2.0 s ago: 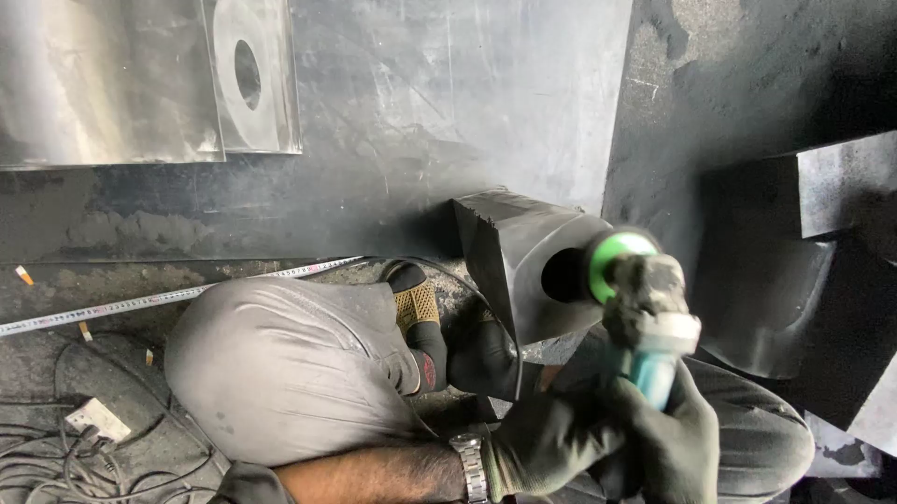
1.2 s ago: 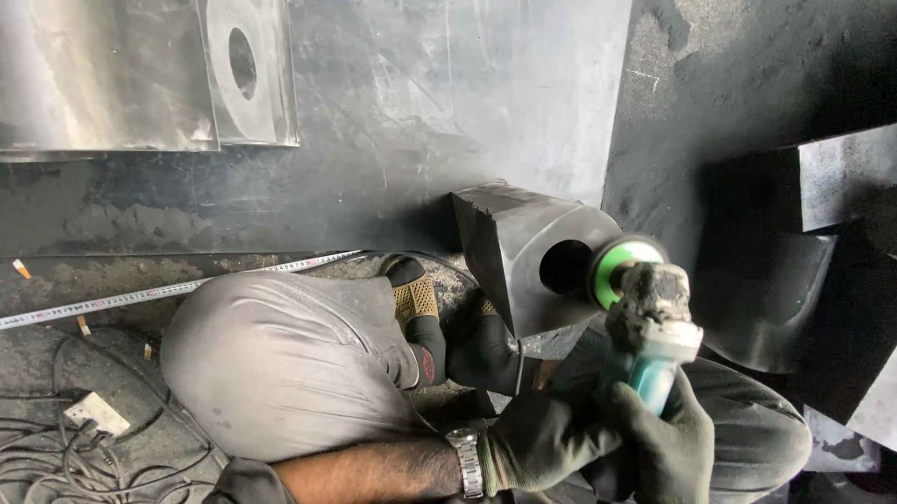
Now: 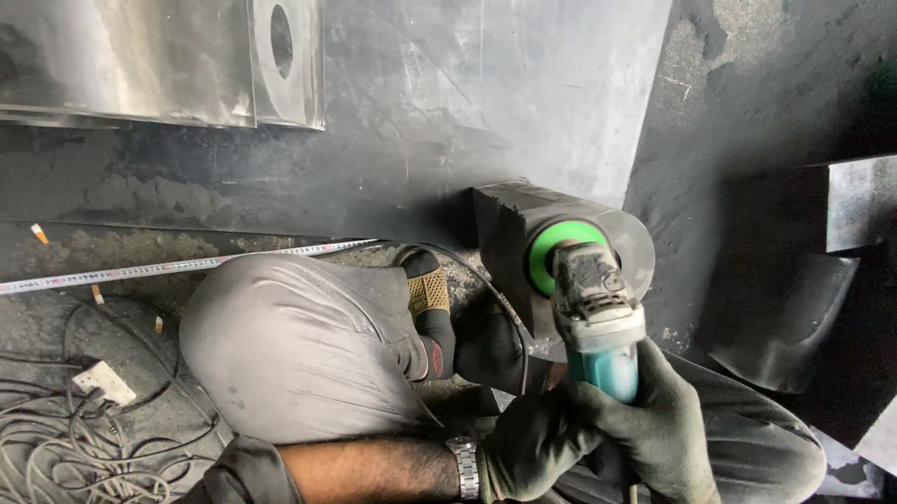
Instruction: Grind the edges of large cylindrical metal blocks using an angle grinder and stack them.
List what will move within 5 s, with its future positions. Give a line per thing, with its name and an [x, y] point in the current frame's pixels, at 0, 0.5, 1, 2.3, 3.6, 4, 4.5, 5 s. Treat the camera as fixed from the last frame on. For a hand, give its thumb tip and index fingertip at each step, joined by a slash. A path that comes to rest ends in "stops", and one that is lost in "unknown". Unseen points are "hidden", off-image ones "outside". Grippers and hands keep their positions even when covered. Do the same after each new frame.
teal angle grinder with green disc: [603, 336] [612, 339] [629, 337] [627, 336] [644, 343] [658, 345] [670, 365] [651, 323]
left hand: [599, 435]/[594, 423] [604, 434]/[600, 422] [619, 437]/[619, 417] [594, 432]/[593, 427] [601, 440]/[612, 426] [608, 428]/[614, 423] [614, 435]/[619, 432] [590, 436]/[613, 443]
right hand: [577, 391]/[600, 339] [588, 391]/[606, 337] [604, 393]/[623, 336] [597, 386]/[617, 338] [610, 395]/[632, 352] [623, 393]/[647, 349] [633, 411]/[662, 374] [621, 370]/[638, 331]

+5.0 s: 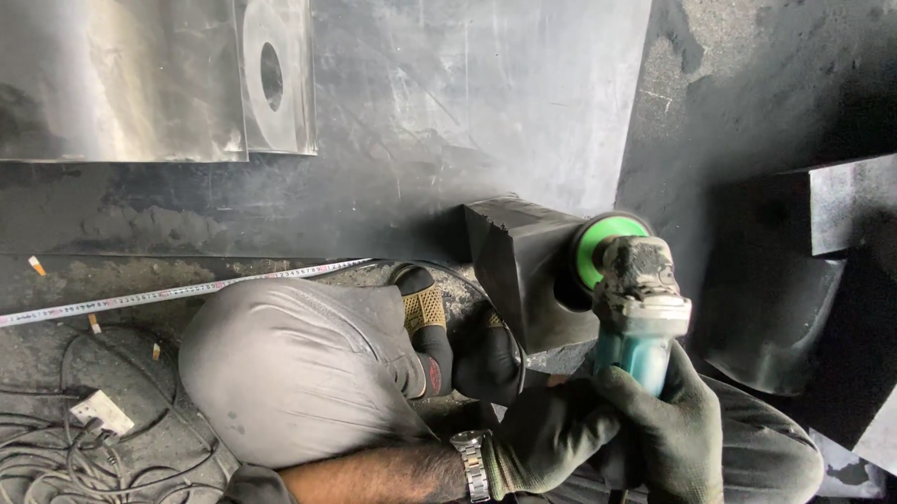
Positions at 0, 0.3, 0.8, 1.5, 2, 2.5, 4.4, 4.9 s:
teal angle grinder with green disc: [641, 326] [664, 357] [627, 337] [597, 341] [611, 346] [638, 343] [592, 361] [584, 335]
left hand: [588, 442]/[611, 448] [580, 439]/[602, 443] [598, 432]/[609, 422] [588, 435]/[596, 421] [589, 432]/[591, 419] [605, 448]/[606, 440] unknown
right hand: [612, 373]/[628, 335] [633, 403]/[658, 366] [600, 390]/[621, 341] [579, 399]/[598, 345] [588, 404]/[614, 348] [608, 393]/[633, 349] [574, 412]/[596, 355] [563, 387]/[586, 324]

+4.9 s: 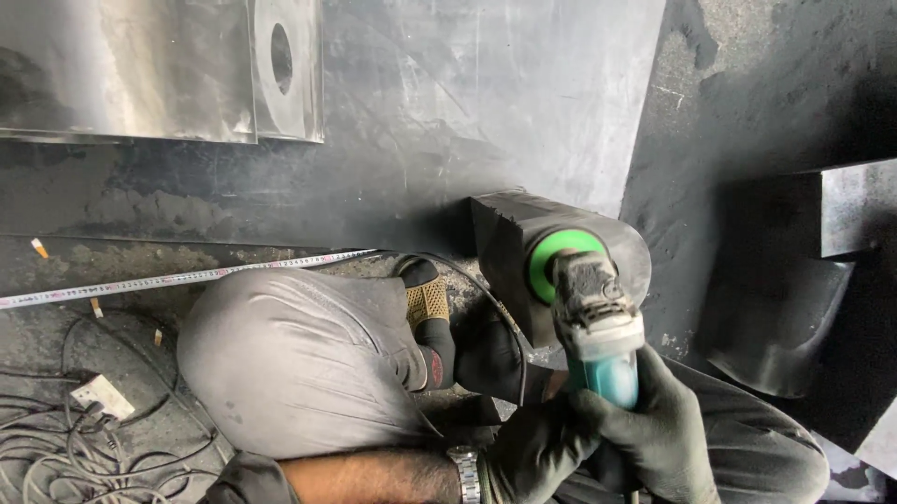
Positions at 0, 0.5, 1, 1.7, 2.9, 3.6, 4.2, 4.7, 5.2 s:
teal angle grinder with green disc: [603, 346] [622, 337] [622, 387] [716, 394] [720, 363] [706, 368] [649, 332] [553, 264] [504, 256]
D-shaped metal block with bore: [554, 263] [554, 263] [554, 263] [581, 266] [605, 237] [614, 213] [470, 167] [520, 144] [550, 139]
left hand: [571, 472]/[583, 480] [591, 411]/[615, 416] [607, 469]/[600, 451] [639, 271]/[598, 186] [576, 289]/[559, 232] [554, 267]/[544, 206] [384, 136]/[384, 136] [433, 153]/[424, 141] [435, 223]/[431, 235]
right hand: [583, 397]/[608, 335] [602, 392]/[629, 335] [602, 440]/[630, 386] [695, 424]/[698, 391] [709, 391]/[694, 362] [703, 388]/[686, 360] [631, 352]/[633, 330] [526, 281]/[543, 260] [483, 274]/[501, 255]

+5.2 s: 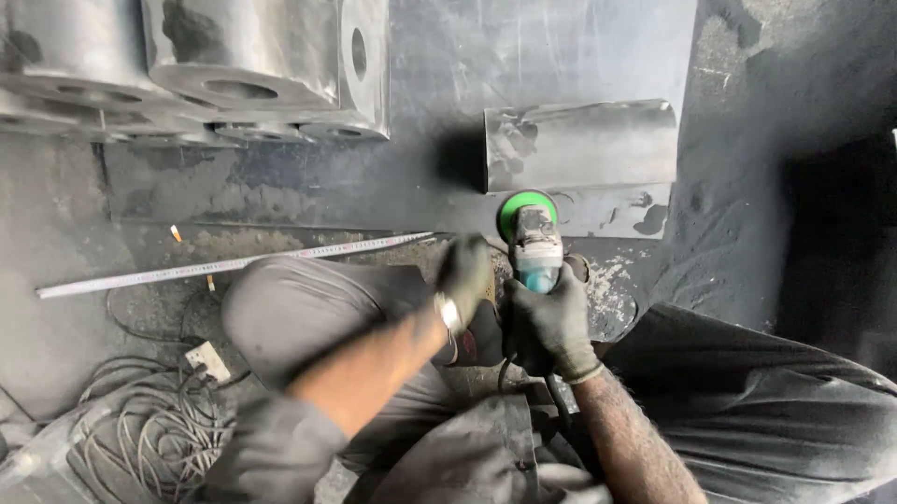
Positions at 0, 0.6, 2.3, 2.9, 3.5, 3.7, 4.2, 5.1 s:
teal angle grinder with green disc: [538, 269] [504, 273] [565, 274] [729, 275] [825, 363] [831, 356] [815, 340] [780, 366]
D-shaped metal block with bore: [579, 146] [579, 146] [579, 146] [579, 146] [573, 168] [554, 175] [533, 162] [559, 198]
left hand: [480, 238]/[479, 250] [489, 336]/[487, 313] [539, 330]/[531, 314] [644, 278]/[631, 293] [687, 211]/[673, 202] [657, 207]/[637, 205] [577, 215]/[575, 179] [593, 252]/[559, 218]
right hand: [515, 286]/[536, 268] [482, 292]/[508, 268] [548, 287]/[571, 276] [712, 265]/[710, 263] [821, 362]/[793, 340] [821, 355]/[798, 334] [799, 344]/[783, 323] [779, 370]/[753, 343]

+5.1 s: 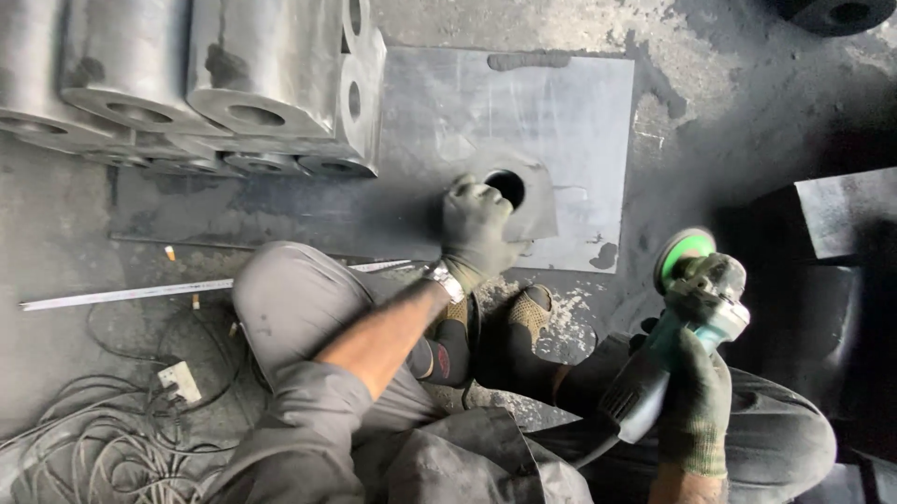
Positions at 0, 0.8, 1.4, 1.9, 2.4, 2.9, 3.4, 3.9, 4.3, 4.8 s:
teal angle grinder with green disc: [691, 333] [560, 322] [574, 318] [561, 317] [537, 312] [513, 313] [515, 306] [512, 303] [661, 326] [613, 328]
left hand: [532, 244]/[502, 216] [543, 405]/[551, 395] [554, 389]/[537, 398] [543, 400]/[550, 392] [533, 383]/[530, 386] [522, 395]/[529, 388] [526, 389]/[536, 386] [521, 391]/[523, 389] [607, 385]/[602, 336] [515, 167]/[492, 129]
right hand: [688, 334]/[670, 318] [535, 332]/[542, 321] [547, 329]/[554, 319] [531, 324]/[540, 312] [520, 326]/[529, 308] [503, 329]/[512, 298] [504, 325]/[512, 298] [501, 321]/[507, 298] [651, 332]/[643, 322] [597, 349]/[602, 329]

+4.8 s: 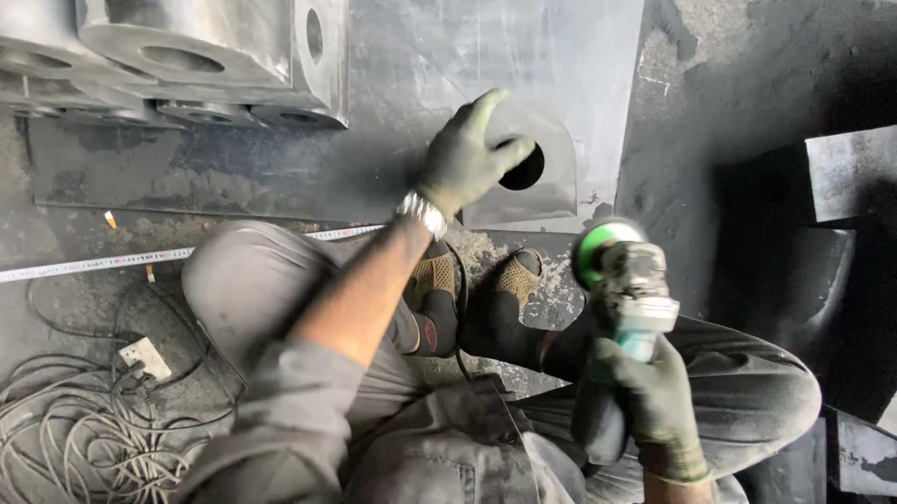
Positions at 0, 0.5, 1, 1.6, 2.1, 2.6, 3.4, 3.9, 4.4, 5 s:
teal angle grinder with green disc: [629, 329] [520, 307] [557, 311] [555, 313] [672, 336] [585, 333] [591, 307] [559, 303] [542, 308] [570, 316]
left hand: [528, 146]/[498, 95] [511, 130]/[516, 105] [515, 125]/[519, 99] [503, 120]/[513, 92] [491, 161]/[476, 108] [526, 164]/[554, 112] [538, 126]/[542, 114] [528, 124]/[538, 113] stops
right hand: [612, 353]/[615, 328] [502, 341]/[509, 304] [534, 342]/[542, 308] [542, 343]/[546, 308] [643, 351]/[643, 324] [561, 362]/[565, 332] [575, 339]/[575, 303] [549, 337]/[551, 298] [543, 344]/[543, 298] [556, 352]/[559, 308]

